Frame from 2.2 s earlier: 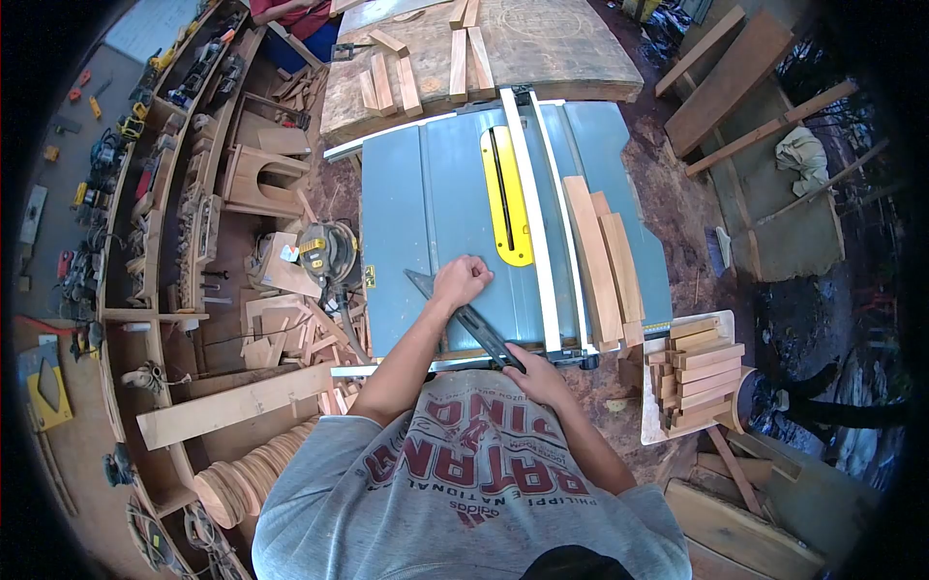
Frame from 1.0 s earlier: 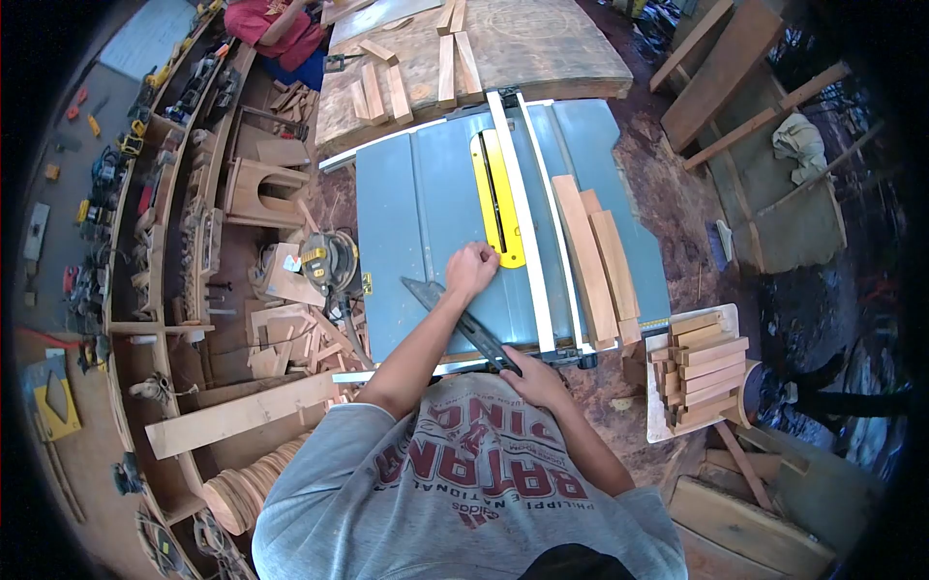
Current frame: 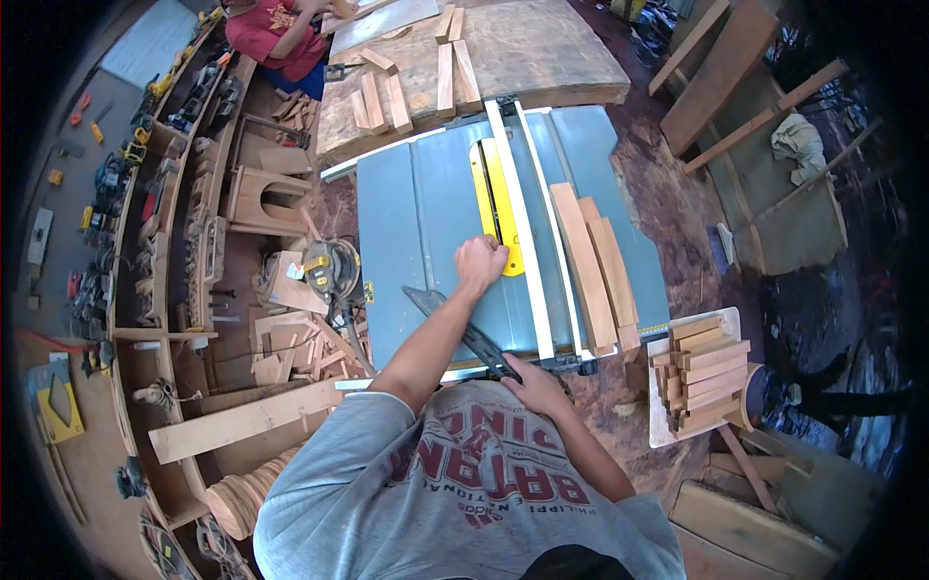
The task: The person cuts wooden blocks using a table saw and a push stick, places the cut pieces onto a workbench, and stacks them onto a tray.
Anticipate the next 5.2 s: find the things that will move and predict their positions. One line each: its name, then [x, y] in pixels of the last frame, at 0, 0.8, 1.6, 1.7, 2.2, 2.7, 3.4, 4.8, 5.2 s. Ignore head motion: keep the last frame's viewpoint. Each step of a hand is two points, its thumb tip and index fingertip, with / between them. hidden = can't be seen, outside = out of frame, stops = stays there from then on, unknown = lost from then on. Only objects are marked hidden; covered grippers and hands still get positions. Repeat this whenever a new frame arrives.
black push stick: [472, 338] [464, 331] [449, 322] [449, 313] [449, 96] [449, 81] [383, 71] [418, 54] [445, 37]
thin wood offcut strip: hidden [443, 226] [216, 321] hidden hidden hidden hidden hidden hidden
pale wooden block: [379, 61] [379, 61] [379, 61] [379, 61] [379, 61] [379, 61] [379, 61] [416, 78] [413, 90]
long pale wooden block: [466, 72] [466, 72] [466, 72] [466, 72] [466, 72] [466, 72] [405, 97] [377, 93] [377, 93]
long pale wooden block: [446, 78] [446, 78] [446, 78] [446, 78] [446, 78] [446, 78] [389, 102] [368, 99] [368, 99]
pale wooden block: [398, 103] [398, 103] [398, 103] [398, 103] [398, 103] [398, 103] [376, 112] stops
left hand: [501, 250]/[495, 252] [397, 222]/[390, 227] [192, 336]/[190, 340] [243, 342]/[235, 343] [383, 203]/[361, 197] [377, 195]/[351, 196] [380, 196]/[352, 194] [383, 196]/[360, 190] [383, 196]/[362, 191]
right hand: [503, 380]/[508, 353] [500, 381]/[506, 356] [485, 380]/[489, 352] [483, 377]/[488, 348] [473, 138]/[472, 127] [458, 93]/[460, 99] [398, 89]/[400, 85] [421, 90]/[434, 78] [444, 67]/[456, 60]

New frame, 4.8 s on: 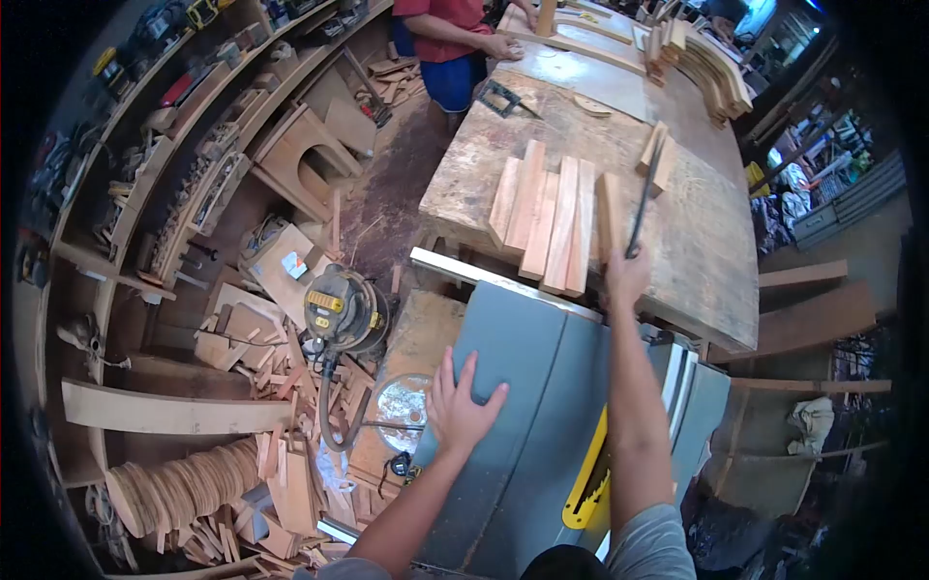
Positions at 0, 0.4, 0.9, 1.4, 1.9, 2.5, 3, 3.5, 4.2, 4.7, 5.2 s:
black push stick: [643, 200] [680, 205] [692, 145] [666, 152] [613, 159] [557, 192] [641, 233] [584, 259] [748, 577] [702, 575] [698, 557]
pair of short wooden blocks: [658, 157] [658, 157] [658, 157] [654, 156] [592, 156] [529, 195] [527, 196] [527, 196] hidden hidden hidden
pale wooden block: [610, 217] [598, 231] [598, 231] [598, 231] [598, 231] [598, 231] [598, 231] [578, 226] [566, 218] stops
left hand: [503, 390]/[474, 355] [502, 389]/[475, 356] [499, 388]/[473, 351] [505, 387]/[477, 350] [499, 391]/[471, 358] [500, 391]/[470, 357] [501, 390]/[471, 355] [496, 394]/[467, 358] [508, 480]/[502, 447] [470, 550]/[475, 552] [465, 526]/[485, 519]
right hand: [615, 251]/[634, 243] [654, 241]/[667, 238] [651, 160]/[683, 168] [651, 170]/[662, 178] [582, 206]/[611, 192] [541, 260]/[568, 224] [616, 282]/[630, 268] [563, 316]/[576, 290] outside outside outside

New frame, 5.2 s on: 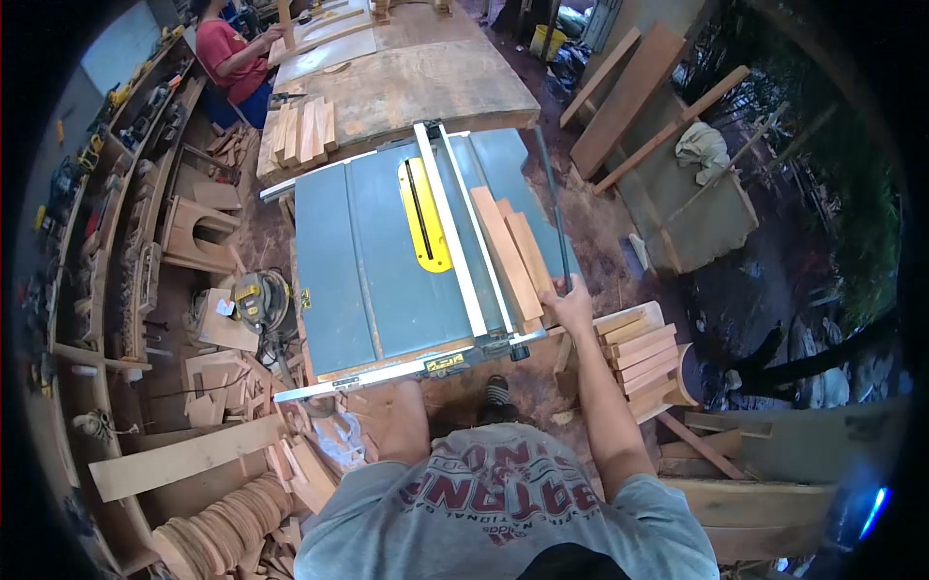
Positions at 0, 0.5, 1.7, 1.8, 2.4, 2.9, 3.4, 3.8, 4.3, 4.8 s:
black push stick: [553, 210] [559, 210] [507, 360] [502, 362] [522, 320] [461, 384] [449, 355] [440, 328] [431, 297] [424, 254]
short wooden block: [530, 255] [536, 252] [463, 329] [456, 335] [470, 295] [454, 279] [453, 268] [448, 249] [430, 230] [422, 200]
left hand: [389, 349]/[404, 338] [370, 361]/[390, 348] [444, 415]/[417, 354] [437, 412]/[414, 356] [456, 360]/[438, 321] [448, 329]/[431, 296] [443, 315]/[427, 284] [438, 298]/[428, 277] [434, 305]/[425, 279] [437, 359]/[441, 355]
right hand: [543, 294]/[560, 285] [544, 298]/[560, 285] [458, 392]/[470, 396] [453, 393]/[463, 398] [487, 399]/[493, 385] [494, 477]/[487, 438] [475, 442]/[472, 399] [469, 416]/[460, 369] [456, 382]/[449, 338] [448, 342]/[443, 292]

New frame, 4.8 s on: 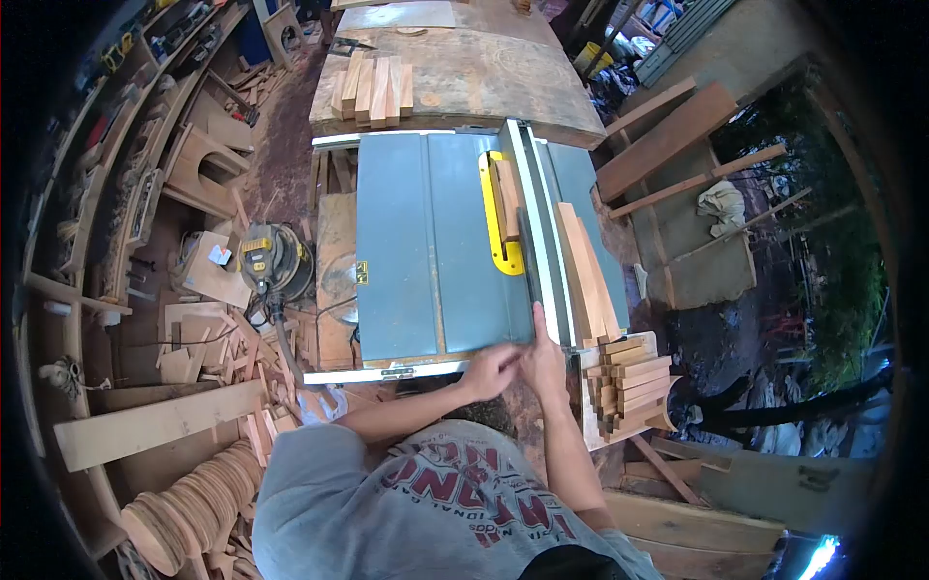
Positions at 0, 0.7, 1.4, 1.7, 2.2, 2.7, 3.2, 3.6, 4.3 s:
black push stick: [528, 261] [608, 242] [616, 351] [571, 364] [578, 355] [574, 351] [565, 353] [554, 389] [542, 341]
short wooden block: [507, 199] [477, 82] stops
long pale wooden block: [582, 268] [582, 268] [582, 331] [533, 360] [529, 331] [528, 314] [524, 293] [521, 277] [517, 247]
left hand: [517, 364]/[519, 360] [464, 386]/[465, 391] [562, 355]/[557, 324] [523, 444]/[531, 384] [529, 404]/[523, 351] [525, 388]/[518, 338] [523, 365]/[513, 313] [521, 349]/[510, 298] [519, 320]/[509, 288]
right hand: [535, 350]/[542, 302] [595, 294]/[611, 292] [602, 391]/[598, 390] [555, 420]/[551, 410] [553, 393]/[544, 400] [543, 387]/[533, 392] [571, 434]/[578, 407] [573, 469]/[576, 432] [552, 432]/[559, 391]

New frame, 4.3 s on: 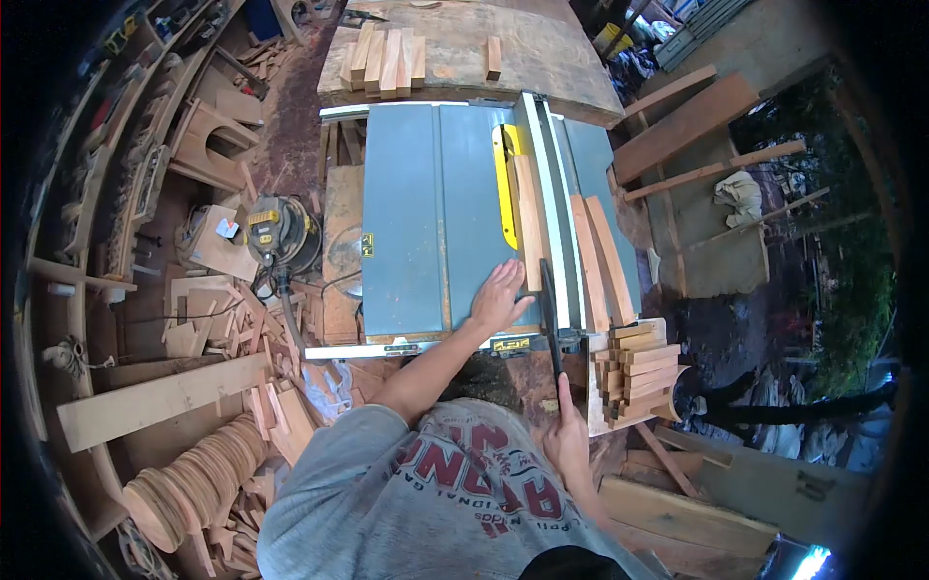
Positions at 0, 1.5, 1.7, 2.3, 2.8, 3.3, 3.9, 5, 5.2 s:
black push stick: [552, 322] [535, 185] [526, 140] [487, 66] [645, 216] [683, 284] [588, 336] [578, 315] [579, 315]
long pale wooden block: [530, 223] [509, 112] [500, 79] [461, 51] [430, 59] stops
long reddish wooden block: [611, 260] [611, 260] [611, 260] [611, 260] [611, 260] [638, 291] [540, 349] [538, 328] [538, 324]
left hand: [529, 299]/[520, 265] [474, 267]/[468, 259] [411, 226]/[391, 210] [418, 222]/[393, 201] [425, 232]/[408, 212] [558, 326]/[561, 314] [545, 365]/[540, 345] [523, 387]/[529, 332] [516, 396]/[529, 345]
right hand: [557, 418]/[566, 375] [541, 257]/[548, 210] [540, 190]/[542, 155] [497, 78]/[499, 83] [629, 276]/[640, 271] [642, 340]/[651, 330] [542, 420]/[564, 413] [534, 390]/[554, 384] [536, 390]/[554, 384]

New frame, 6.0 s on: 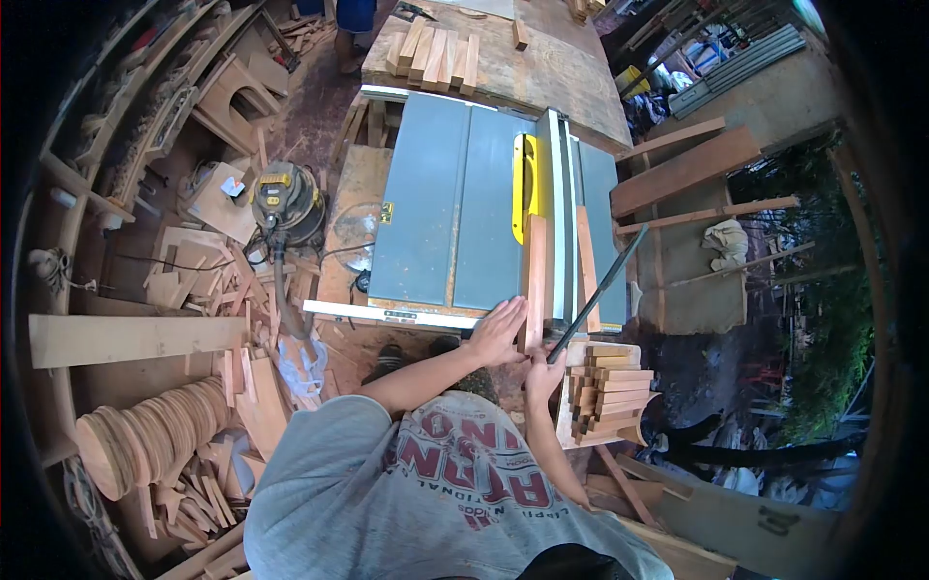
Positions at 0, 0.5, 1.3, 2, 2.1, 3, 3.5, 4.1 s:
black push stick: [597, 294] [579, 323] [546, 339] [546, 290] [547, 284] [547, 204] [612, 254] [617, 361]
long reddish wooden block: [536, 283] [536, 270] [537, 240] [537, 203] [537, 198] [535, 132] [528, 67] [528, 67]
long wooden block: [588, 267] [588, 267] [588, 267] [588, 267] [588, 267] [588, 267] [588, 267] [586, 311]
left hand: [524, 358]/[525, 301] [525, 341]/[524, 285] [529, 311]/[523, 263] [525, 302]/[524, 262] [525, 300]/[524, 261] [511, 278]/[514, 266] [512, 281]/[514, 270] [527, 342]/[539, 320]
right hand: [540, 348]/[544, 348] [579, 406]/[588, 379] [542, 432]/[557, 390] [544, 383]/[557, 336] [546, 379]/[557, 332] [549, 272]/[557, 232] [590, 302]/[605, 300] [580, 382]/[591, 378]

